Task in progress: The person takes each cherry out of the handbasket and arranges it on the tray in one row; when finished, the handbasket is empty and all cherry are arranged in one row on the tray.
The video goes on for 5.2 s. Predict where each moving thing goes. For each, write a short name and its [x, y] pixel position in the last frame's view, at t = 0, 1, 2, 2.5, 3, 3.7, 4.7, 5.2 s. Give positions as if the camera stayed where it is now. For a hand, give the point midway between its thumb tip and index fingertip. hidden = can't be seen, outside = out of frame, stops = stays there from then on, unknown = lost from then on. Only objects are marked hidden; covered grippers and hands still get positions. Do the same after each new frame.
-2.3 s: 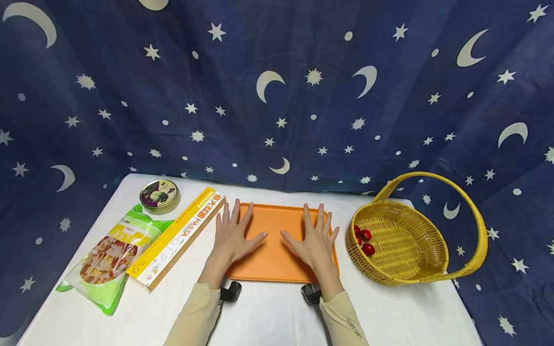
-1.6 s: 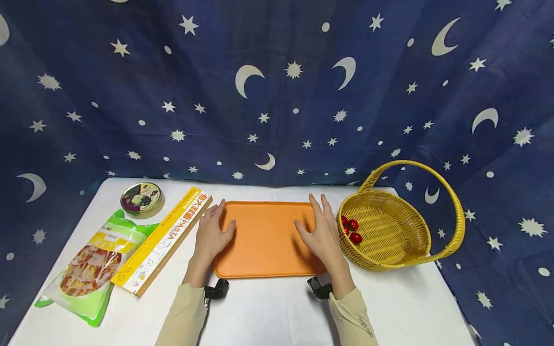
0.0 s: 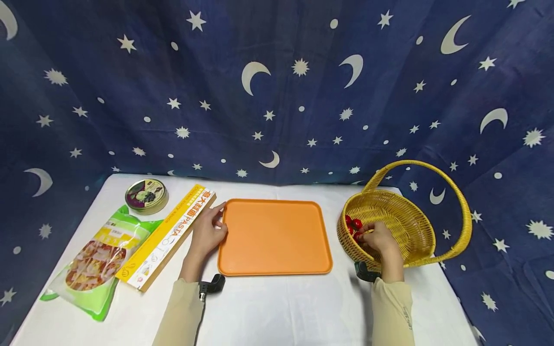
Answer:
red cherry: [359, 238] [336, 204] [250, 217] [241, 220] stops
right hand: [364, 238] [340, 203] [252, 219] [242, 222] [241, 219] [277, 206] [355, 209] [366, 216]

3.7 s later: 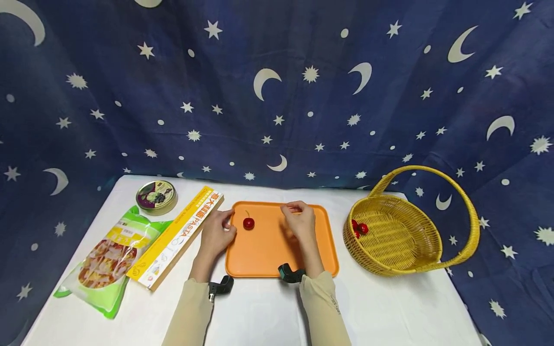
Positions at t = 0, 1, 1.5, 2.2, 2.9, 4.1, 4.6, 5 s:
red cherry: [363, 229] [363, 229] [363, 229] [363, 229] [365, 219] [306, 210] [293, 216] [281, 222]
right hand: [285, 208] [362, 213] [373, 220] [367, 227] [366, 220] [310, 211] [297, 217] [283, 224]

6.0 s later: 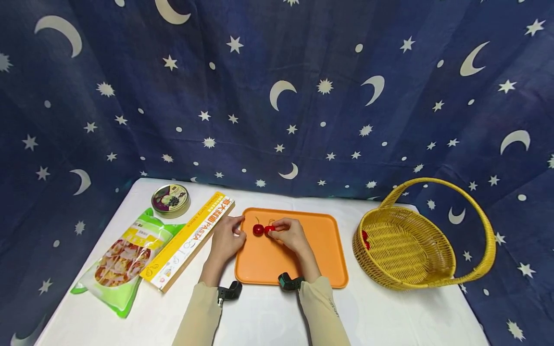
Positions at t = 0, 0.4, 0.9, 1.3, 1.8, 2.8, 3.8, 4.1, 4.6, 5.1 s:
red cherry: [364, 235] [364, 235] [364, 235] [364, 235] [364, 235] [364, 235] [367, 232] [367, 233] [367, 222] [334, 221]
right hand: [272, 231] [283, 228] [301, 226] [314, 227] [337, 223] [375, 235] [370, 233] [368, 233] [367, 225] [334, 222]

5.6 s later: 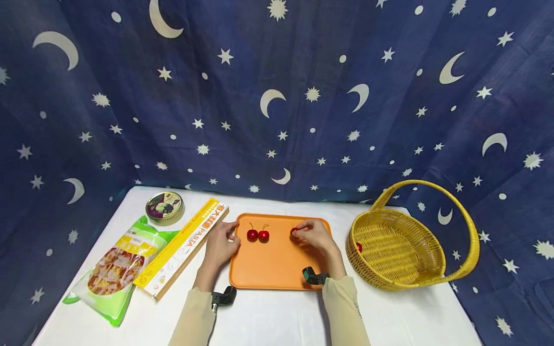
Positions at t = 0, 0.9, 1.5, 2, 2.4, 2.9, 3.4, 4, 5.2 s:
red cherry: [295, 234] [275, 236] stops
right hand: [296, 233] [277, 234] [277, 233] [279, 234] [279, 233] [277, 234] [276, 235] [288, 231] [328, 216]

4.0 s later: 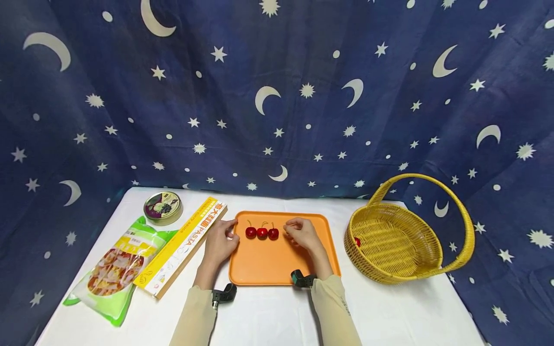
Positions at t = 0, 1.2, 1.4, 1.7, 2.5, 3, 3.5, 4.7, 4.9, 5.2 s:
red cherry: [357, 241] [357, 241] [357, 241] [357, 241] [357, 241] [360, 243] [365, 235] [323, 222] [306, 224] [292, 229]
right hand: [286, 228] [326, 212] [339, 208] [356, 211] [360, 242] [359, 244] [370, 232] [325, 223] [309, 226] [294, 231]

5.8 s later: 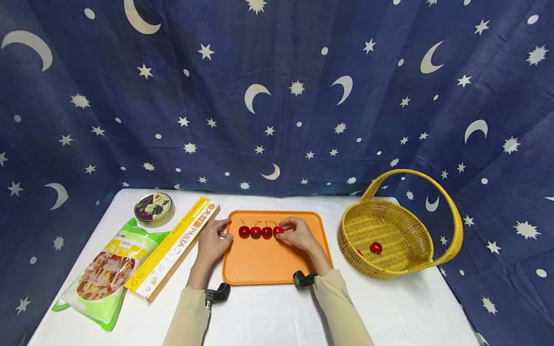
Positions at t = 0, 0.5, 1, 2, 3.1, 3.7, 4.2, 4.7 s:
red cherry: [376, 248] [376, 248] [376, 248] [376, 248] [373, 240] [373, 223] [351, 220] [317, 219]
right hand: [279, 232] [284, 230] [324, 213] [376, 230] [375, 237] [376, 221] [358, 216] [324, 217]

